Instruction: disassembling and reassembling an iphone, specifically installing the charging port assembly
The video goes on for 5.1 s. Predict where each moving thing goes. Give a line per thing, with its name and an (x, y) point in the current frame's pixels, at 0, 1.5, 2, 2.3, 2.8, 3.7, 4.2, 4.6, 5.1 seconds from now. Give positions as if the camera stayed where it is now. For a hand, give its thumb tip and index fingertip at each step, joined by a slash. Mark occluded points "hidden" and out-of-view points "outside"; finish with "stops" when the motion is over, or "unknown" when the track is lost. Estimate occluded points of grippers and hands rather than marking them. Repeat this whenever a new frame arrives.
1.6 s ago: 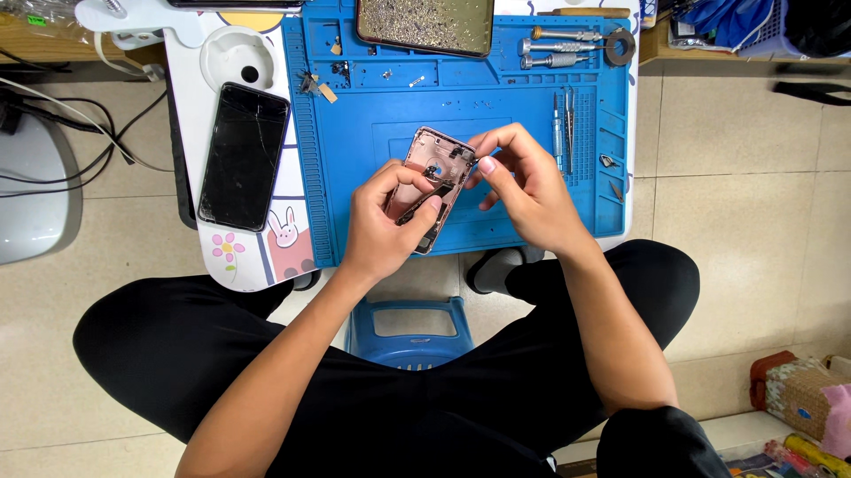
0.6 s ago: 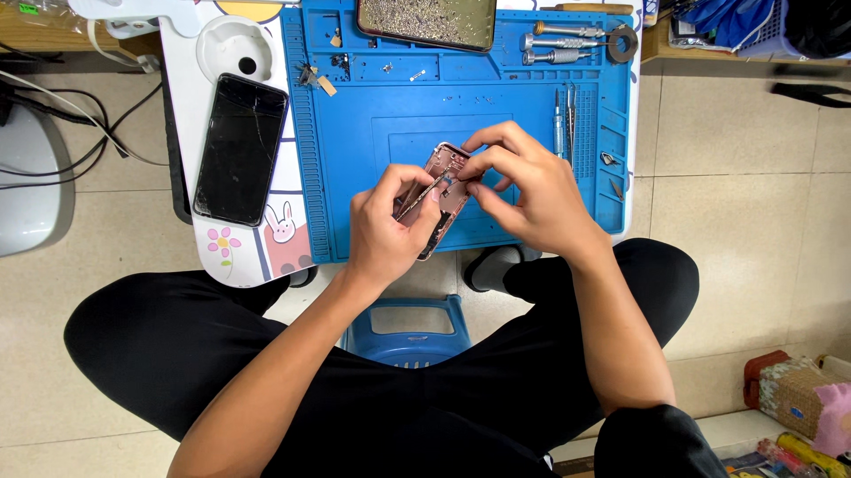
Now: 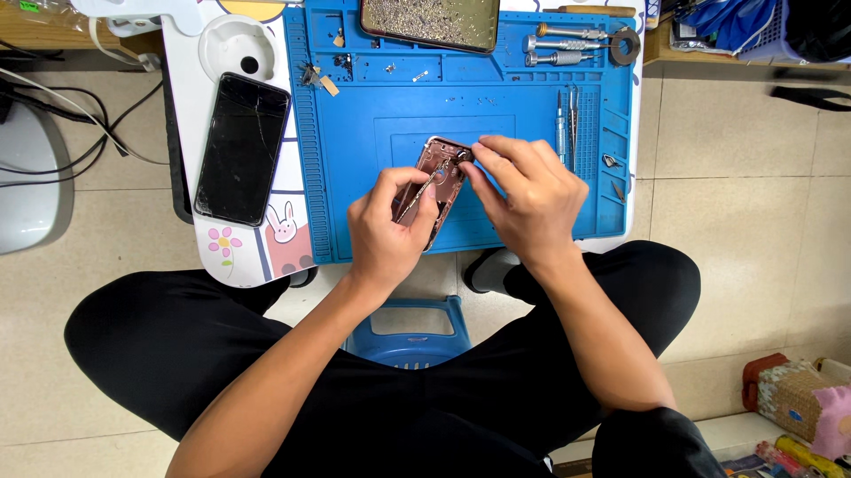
rose gold iPhone rear housing: (429, 193) (427, 194) (429, 198) (429, 199) (434, 199) (440, 208) (453, 200) (455, 217) (441, 230)
black L-shaped logic board: (415, 200) (403, 195) (404, 197) (410, 199) (416, 201) (419, 210) (387, 169) (386, 183) (377, 182)
small camera module: (465, 155) (496, 139) (499, 128) stops
left hand: (425, 186)/(422, 184) (413, 182)/(409, 182) (417, 186)/(411, 184) (424, 189)/(418, 187) (426, 191)/(421, 191) (439, 202)/(432, 197) (387, 157)/(385, 154) (392, 180)/(392, 177) (440, 183)/(429, 159)
right hand: (469, 158)/(472, 151) (496, 136)/(502, 138) (515, 128)/(514, 122) (469, 158)/(463, 151) (458, 155)/(471, 139) (472, 172)/(473, 171) (489, 165)/(483, 156) (483, 183)/(472, 174) (461, 198)/(466, 163)

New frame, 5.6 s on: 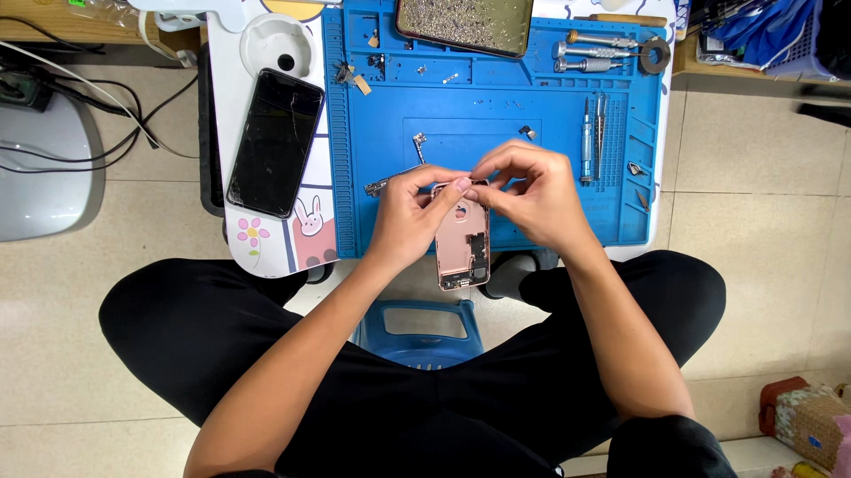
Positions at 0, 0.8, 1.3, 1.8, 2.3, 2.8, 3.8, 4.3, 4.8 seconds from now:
rose gold iPhone rear housing: (463, 235) (461, 220) stops
left hand: (466, 183)/(471, 174) (466, 185)/(465, 167) (462, 183)/(466, 173) (459, 185)/(463, 177) (462, 186)/(464, 174) (454, 181)/(455, 168) (461, 186)/(460, 173) stops

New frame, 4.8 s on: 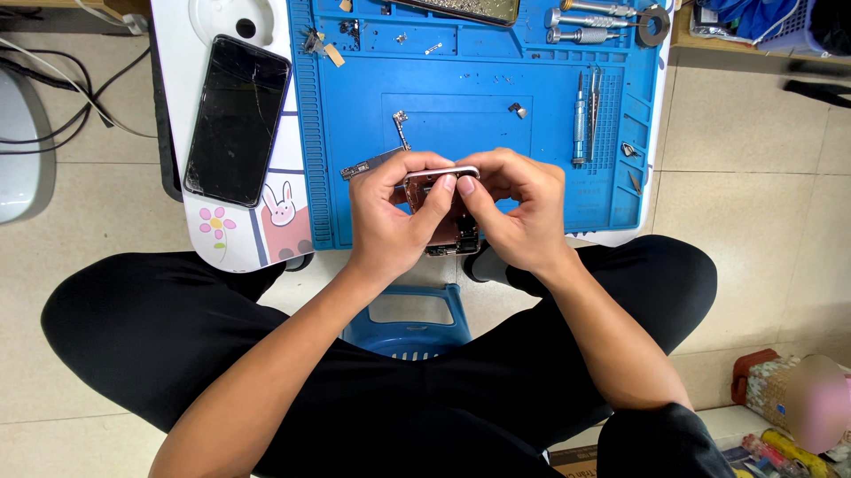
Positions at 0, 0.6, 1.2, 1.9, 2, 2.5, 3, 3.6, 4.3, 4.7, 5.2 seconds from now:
rose gold iPhone rear housing: (445, 212) (446, 215) (446, 215) (439, 216) (438, 216) (441, 222) (429, 213) (336, 151) (357, 163) (363, 162) (410, 189)
black L-shaped logic board: (375, 161) (375, 161) (375, 161) (375, 161) (375, 161) (375, 161) (375, 161) (375, 161) (409, 172) (434, 175) (469, 186)
left hand: (448, 177)/(451, 166) (456, 179)/(459, 172) (456, 183)/(459, 168) (444, 176)/(446, 163) (439, 174)/(443, 160) (443, 177)/(445, 164) (427, 165)/(428, 151) (313, 84)/(318, 76) (346, 95)/(345, 89) (358, 97)/(356, 87) (416, 137)/(416, 122)
right hand: (464, 176)/(455, 169) (470, 179)/(466, 179) (470, 177)/(462, 178) (466, 177)/(451, 170) (458, 183)/(451, 166) (454, 184)/(450, 170) (457, 176)/(450, 152) (468, 139)/(464, 129) (408, 177)/(416, 164) (446, 177)/(437, 150) (473, 157)/(481, 140)

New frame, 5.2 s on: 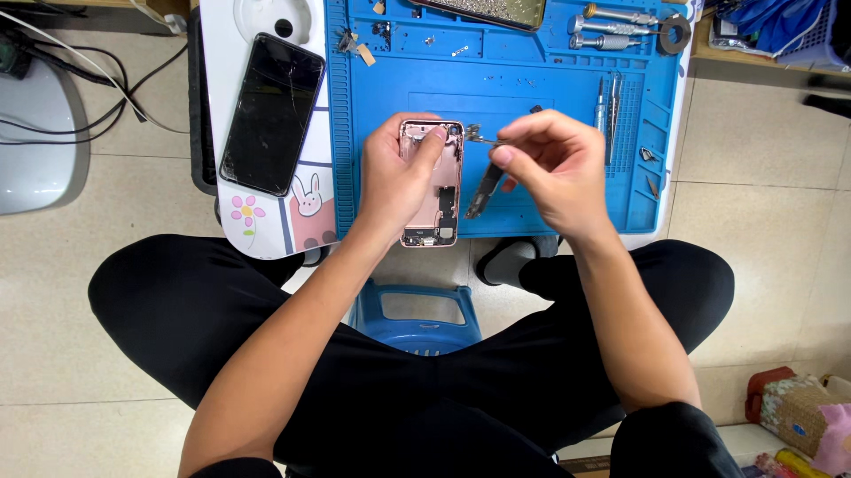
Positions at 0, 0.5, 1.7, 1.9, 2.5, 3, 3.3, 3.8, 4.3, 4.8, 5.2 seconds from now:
rose gold iPhone rear housing: (431, 183) (439, 193) (440, 193) (440, 193) (447, 188) (447, 185) stops
black L-shaped logic board: (491, 178) (463, 190) (462, 188) stops
left hand: (439, 133)/(439, 118) (448, 146)/(450, 130) (444, 148)/(415, 108) (445, 147)/(421, 106) (446, 160)/(434, 112) (453, 149)/(437, 110) (455, 146)/(450, 115) (461, 153)/(461, 120) (461, 153)/(464, 117) (451, 157)/(455, 118) (441, 152)/(424, 120)
right hand: (494, 152)/(502, 136) (462, 162)/(469, 143) (457, 160)/(457, 142) (459, 165)/(459, 140) (467, 159)/(474, 144) (478, 153)/(489, 138) (477, 154)/(499, 139) (476, 156)/(473, 145) (462, 175)/(480, 148) (474, 159)/(487, 147) (479, 159)/(487, 151)

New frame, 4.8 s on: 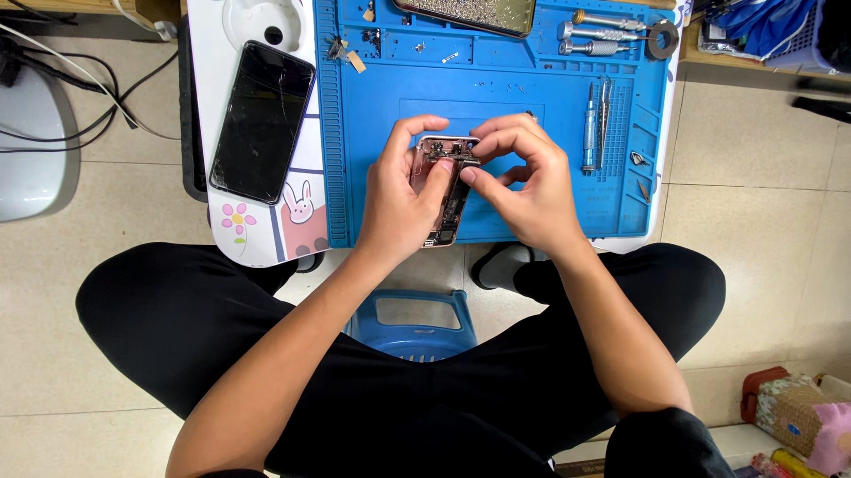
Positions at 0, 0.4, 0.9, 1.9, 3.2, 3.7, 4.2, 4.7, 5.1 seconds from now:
rose gold iPhone rear housing: (440, 191) (434, 189) (431, 185) (421, 184) (422, 184) (417, 187) stops
black L-shaped logic board: (456, 191) (455, 190) (451, 189) (439, 186) (439, 185) (436, 189) stops
left hand: (441, 164)/(445, 125) (431, 159)/(414, 127) (442, 160)/(452, 135) (426, 161)/(424, 155) (426, 161)/(422, 161) (438, 168)/(437, 163) (417, 162)/(425, 168) (424, 156)/(429, 164) (425, 154)/(421, 162)
right hand: (464, 166)/(477, 153) (470, 165)/(477, 158) (468, 162)/(467, 161) (461, 154)/(460, 155) (460, 154)/(461, 154) (457, 154)/(456, 153) (454, 156)/(456, 152) (451, 158)/(456, 152) (444, 163)/(455, 149)

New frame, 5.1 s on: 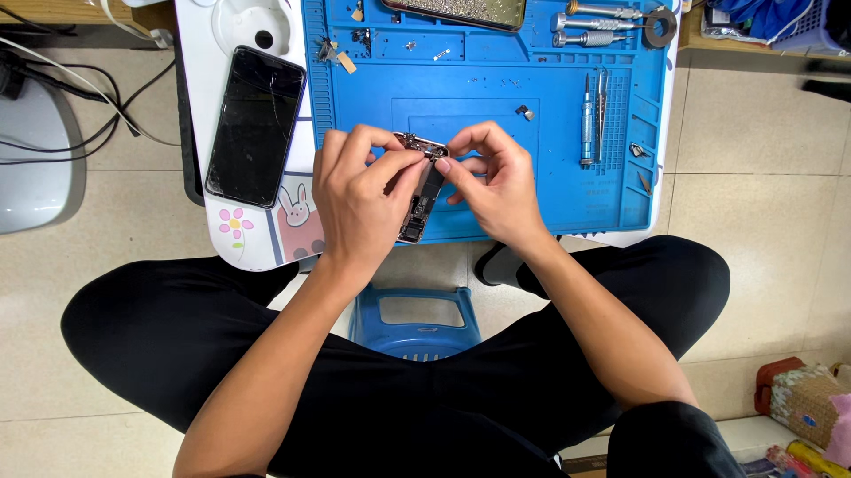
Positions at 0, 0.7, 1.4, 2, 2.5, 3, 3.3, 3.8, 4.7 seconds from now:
rose gold iPhone rear housing: (411, 187) (405, 188) (409, 187) (412, 184) (414, 183) (406, 169) (401, 158) (398, 162) (399, 166)
black L-shaped logic board: (427, 190) (427, 189) (430, 183) (432, 174) (433, 174) (424, 158) (421, 147) (419, 153) (418, 153)
left hand: (419, 153)/(415, 162) (430, 162)/(398, 107) (432, 153)/(416, 128) (424, 148)/(410, 118) (428, 160)/(410, 107) (422, 156)/(394, 102) (416, 141)/(389, 105) (426, 144)/(394, 116) (421, 140)/(395, 120)
right hand: (440, 162)/(450, 147) (440, 166)/(445, 158) (446, 158)/(439, 145) (432, 182)/(433, 135) (432, 178)/(430, 136) (438, 166)/(443, 128) (431, 181)/(421, 169) (428, 181)/(421, 175) (429, 177)/(421, 181)

